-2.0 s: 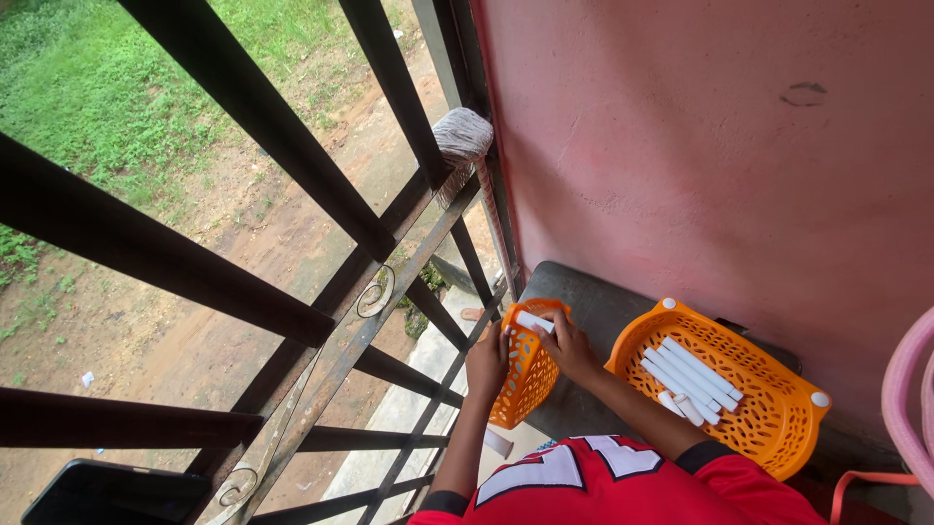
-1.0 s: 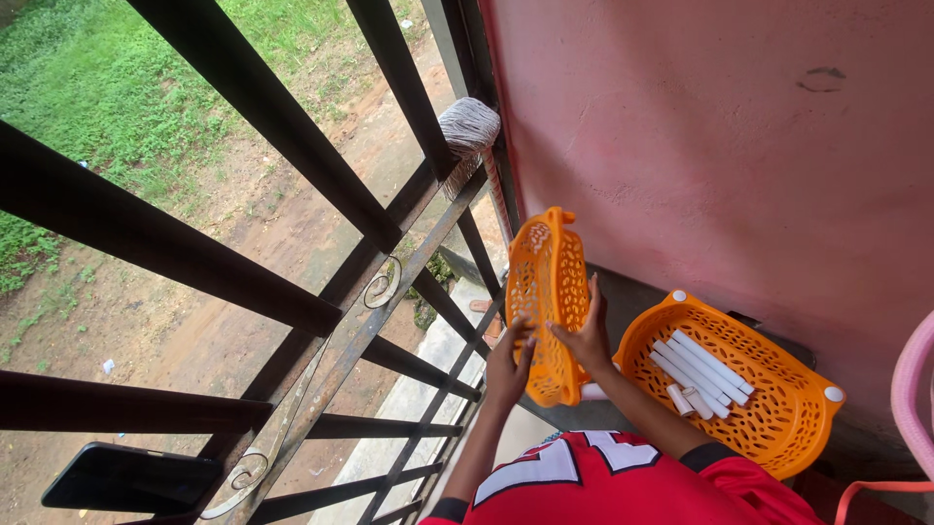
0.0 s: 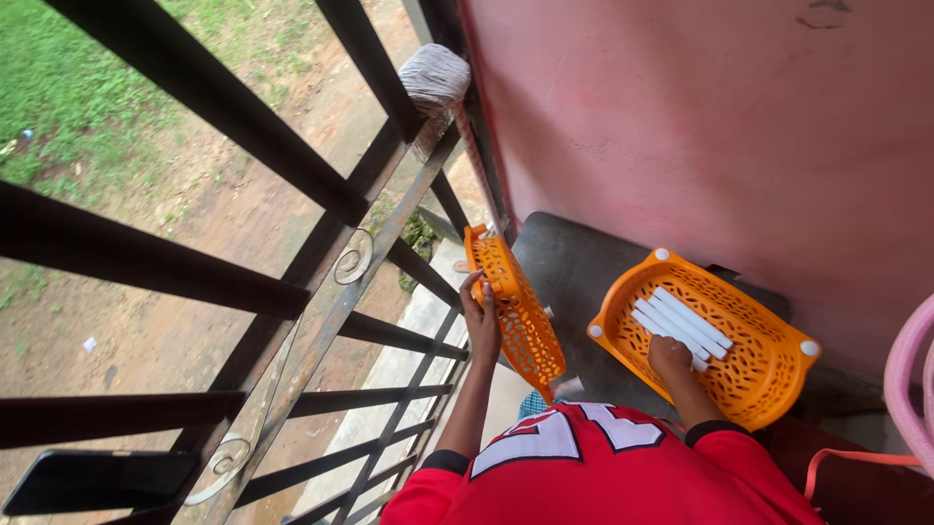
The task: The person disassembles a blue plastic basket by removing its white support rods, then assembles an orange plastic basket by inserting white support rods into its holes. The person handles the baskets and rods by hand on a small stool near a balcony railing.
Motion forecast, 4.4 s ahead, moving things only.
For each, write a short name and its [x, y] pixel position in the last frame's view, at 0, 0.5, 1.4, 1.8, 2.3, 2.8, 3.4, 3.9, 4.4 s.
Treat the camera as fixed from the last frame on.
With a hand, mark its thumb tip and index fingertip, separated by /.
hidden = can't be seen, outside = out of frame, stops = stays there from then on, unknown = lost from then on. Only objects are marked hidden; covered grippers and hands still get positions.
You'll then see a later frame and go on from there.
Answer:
orange plastic basket: [517, 312] [517, 319] [517, 325] [515, 324] [516, 330] [517, 327] [512, 330] [521, 299] [524, 313]
short white plastic leg: [568, 388] hidden hidden hidden hidden hidden hidden [523, 376] [503, 379]
short white plastic leg: hidden hidden [503, 307] [498, 301] [504, 322] [513, 320] [518, 327] [514, 344] [491, 371]
short white plastic leg: [547, 312] [556, 331] [556, 339] [555, 334] hidden hidden hidden [558, 293] [565, 315]
left hand: [485, 287]/[480, 273] [482, 292]/[484, 282] [486, 296]/[493, 290] [483, 299]/[486, 292] [478, 296]/[480, 278] [494, 298]/[503, 283] [497, 307]/[501, 287] [495, 325]/[495, 303] [494, 319]/[484, 296]
right hand: [649, 346]/[652, 343] [669, 347]/[687, 339] [525, 311]/[513, 290] [524, 296]/[503, 281] [524, 328]/[522, 305] [520, 328]/[525, 308] [527, 319]/[523, 325] [641, 316]/[654, 320] [671, 375]/[679, 357]

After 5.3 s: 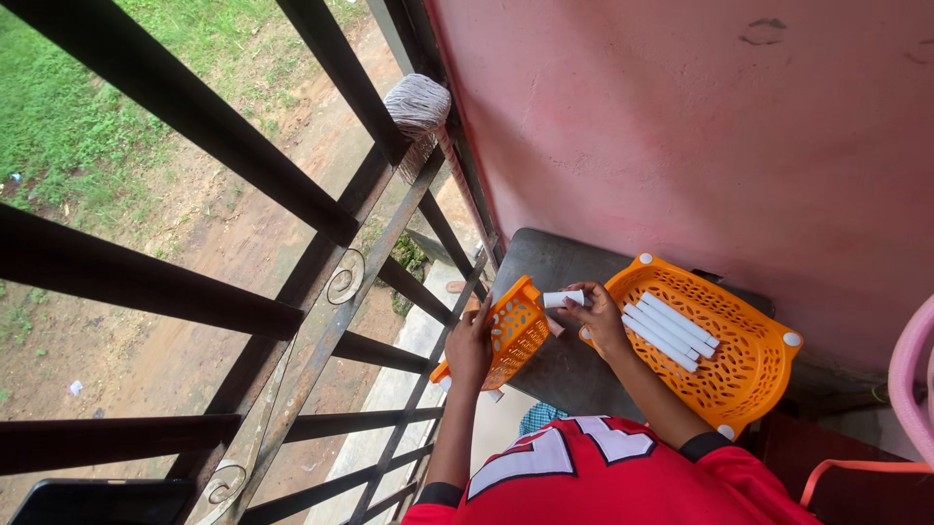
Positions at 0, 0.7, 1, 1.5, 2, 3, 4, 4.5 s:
orange plastic basket: [506, 334] [499, 354] [495, 354] [492, 354] [506, 355] [487, 299] [532, 320] [543, 312]
orange basket with white corner caps: [695, 346] [695, 346] [695, 346] [695, 346] [695, 346] [695, 346] [679, 357] [689, 367]
short white plastic leg: hidden [482, 423] [480, 424] [479, 423] [502, 403] [542, 367] hidden hidden
short white plastic leg: [563, 299] [535, 312] [534, 311] [535, 311] [537, 313] hidden hidden hidden
bunch of white support rods: [670, 330] [670, 330] [670, 330] [670, 330] [670, 330] [670, 330] [662, 341] [674, 355]
left hand: [489, 322]/[488, 295] [510, 328]/[500, 304] [512, 332]/[503, 306] [515, 335]/[506, 306] [509, 337]/[506, 312] [497, 368]/[495, 360] [547, 424]/[552, 390] [567, 381]/[563, 359]
right hand: [568, 300]/[574, 288] [545, 323]/[552, 305] [545, 322]/[553, 306] [547, 318]/[554, 312] [536, 321]/[550, 317] [631, 328]/[632, 323] [722, 407]/[736, 413] [730, 420]/[740, 418]

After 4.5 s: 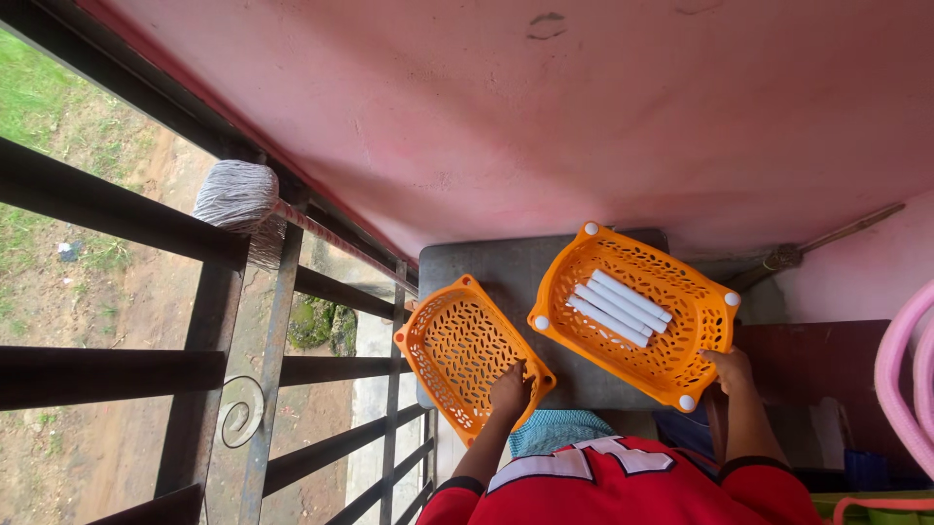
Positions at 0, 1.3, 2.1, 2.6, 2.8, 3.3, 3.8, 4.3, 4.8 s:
orange plastic basket: [470, 357] [473, 363] [473, 363] [473, 363] [473, 363] [477, 356] [468, 375] [449, 377] [421, 386]
orange basket with white corner caps: [635, 316] [668, 307] [658, 314] [704, 285] stops
orange plastic basket: hidden [508, 300] [542, 320] [614, 312] [610, 308] [611, 319] stops
long white support rod: hidden [527, 291] [566, 309] [630, 316] [613, 308] [628, 310] [605, 260] [541, 304] [514, 354]
long white support rod: hidden [528, 301] [567, 322] [631, 325] stops
long white support rod: hidden [526, 313] [565, 334] [626, 336] stops
long white support rod: hidden [522, 323] [560, 346] [620, 345] stops
bunch of white support rods: [619, 308] [677, 317] hidden hidden hidden hidden hidden hidden hidden
left hand: [538, 374]/[526, 354] [489, 351]/[484, 346] [501, 366]/[495, 356] [566, 338]/[562, 329] [560, 331]/[562, 327] [470, 403]/[430, 406] [502, 420]/[512, 419] [480, 408]/[472, 448] [458, 410]/[436, 411]
right hand: [691, 340]/[699, 332] [738, 312]/[730, 306] [665, 311]/[666, 313] [661, 286]/[667, 274] [625, 317]/[630, 297] [637, 325]/[647, 304] [623, 274]/[614, 256] [563, 311]/[552, 294] [539, 357]/[528, 341]

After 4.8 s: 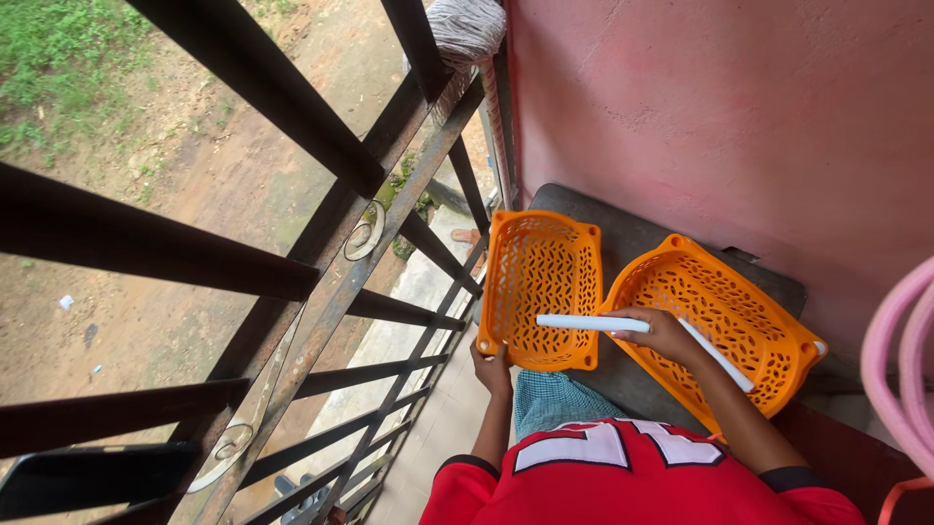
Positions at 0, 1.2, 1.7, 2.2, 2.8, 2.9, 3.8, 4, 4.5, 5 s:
orange plastic basket: [543, 292] [570, 314] [569, 312] [545, 311] [579, 257] [594, 239] [570, 249] [640, 253] [610, 256] [577, 272]
short white plastic leg: hidden hidden hidden [467, 352] [505, 309] hidden hidden hidden hidden hidden
short white plastic leg: hidden [491, 281] [497, 280] [496, 271] [532, 298] [533, 302] [529, 332] [528, 334] [525, 338] [513, 342]
short white plastic leg: hidden [580, 216] [578, 219] [583, 220] [627, 136] [639, 122] hidden hidden hidden hidden
short white plastic leg: hidden hidden hidden hidden hidden hidden [461, 149] [469, 153] [488, 177] [506, 189]
long white support rod: [591, 322] [564, 314] [558, 310] [554, 306] [618, 351] [610, 349] [613, 325] [598, 326] [588, 344] [565, 356]
long white support rod: [717, 356] [717, 356] [717, 356] [717, 356] [717, 356] [717, 356] [717, 356] [717, 356] [698, 350] [667, 295]
left hand: [503, 342]/[481, 332] [526, 310]/[518, 276] [531, 309]/[525, 274] [529, 306]/[527, 272] [555, 340]/[547, 303] [532, 358]/[528, 312] [518, 296]/[485, 257] [506, 294]/[481, 266] [505, 298]/[488, 268] [506, 303]/[494, 275]
right hand: [616, 337]/[609, 319] [575, 336]/[580, 310] [569, 332]/[584, 307] [568, 320]/[564, 324] [592, 259]/[586, 238] [590, 266]/[585, 245] [535, 337]/[520, 307] [598, 291]/[590, 280] [688, 377]/[715, 356] [664, 303]/[662, 294]

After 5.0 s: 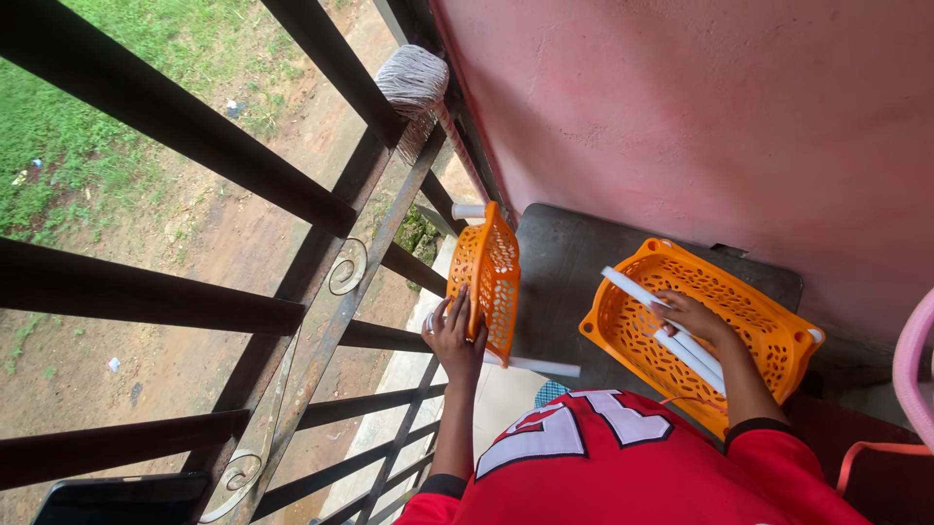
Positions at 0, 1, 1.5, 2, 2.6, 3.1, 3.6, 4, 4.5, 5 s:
orange plastic basket: [486, 284] [494, 299] [495, 299] [500, 301] [499, 300] [504, 304] [507, 304] [507, 304] [504, 301] [493, 277]
short white plastic leg: [492, 357] [497, 377] [505, 372] [506, 374] hidden hidden hidden hidden hidden hidden
short white plastic leg: [468, 211] [468, 231] [464, 237] [473, 238] [473, 238] [480, 241] [490, 240] [495, 239] [483, 242] [451, 250]
long white support rod: [544, 366] [558, 380] [559, 374] [554, 380] hidden hidden hidden hidden hidden [560, 301]
long white support rod: [642, 295] [520, 338] [514, 350] [519, 356] [523, 362] [520, 365] [528, 368] [525, 371] [529, 381] [534, 381]
left hand: [483, 319]/[467, 294] [474, 309]/[457, 285] [477, 307]/[448, 296] [478, 312]/[464, 309] [475, 312]/[468, 328] [477, 312]/[469, 329] [484, 313]/[475, 334] [482, 311]/[470, 326] [499, 300]/[456, 262] [478, 319]/[445, 283]
right hand: [646, 303]/[646, 294] [541, 350]/[534, 322] [538, 364]/[533, 336] [534, 364]/[537, 341] [530, 371]/[541, 357] [532, 383]/[547, 359] [541, 387]/[547, 364] [527, 391]/[532, 388] [523, 379]/[527, 377] [667, 324]/[687, 316]

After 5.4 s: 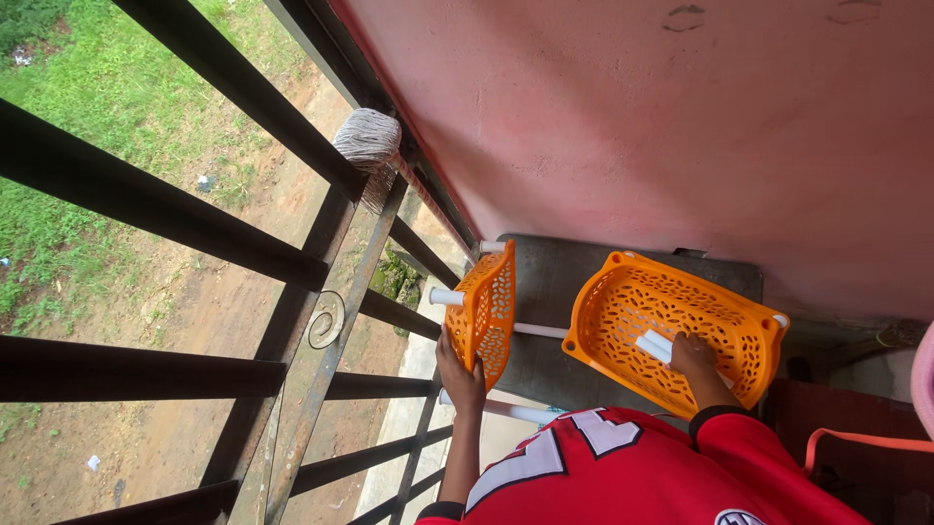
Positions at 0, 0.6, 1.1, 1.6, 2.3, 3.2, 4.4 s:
short white plastic leg: [492, 246] [482, 245] [478, 248] [470, 249] [474, 251] [473, 253] [488, 247]
long white support rod: [521, 413] [521, 412] [519, 415] [524, 407] [528, 409] [507, 415] [494, 420]
long white support rod: [660, 343] [659, 319] [537, 301] [465, 321] [395, 399] [391, 365] [439, 343]
left hand: [475, 360]/[443, 324] [470, 348]/[426, 315] [465, 334]/[447, 302] [461, 331]/[446, 287] [473, 316]/[465, 284] [458, 319]/[460, 291] [453, 330]/[457, 301]
right hand: [660, 369]/[679, 337] [649, 331]/[668, 312] [578, 271]/[584, 245] [538, 289]/[540, 276] [539, 320]/[528, 297] [510, 335]/[511, 297] [485, 331]/[496, 317]

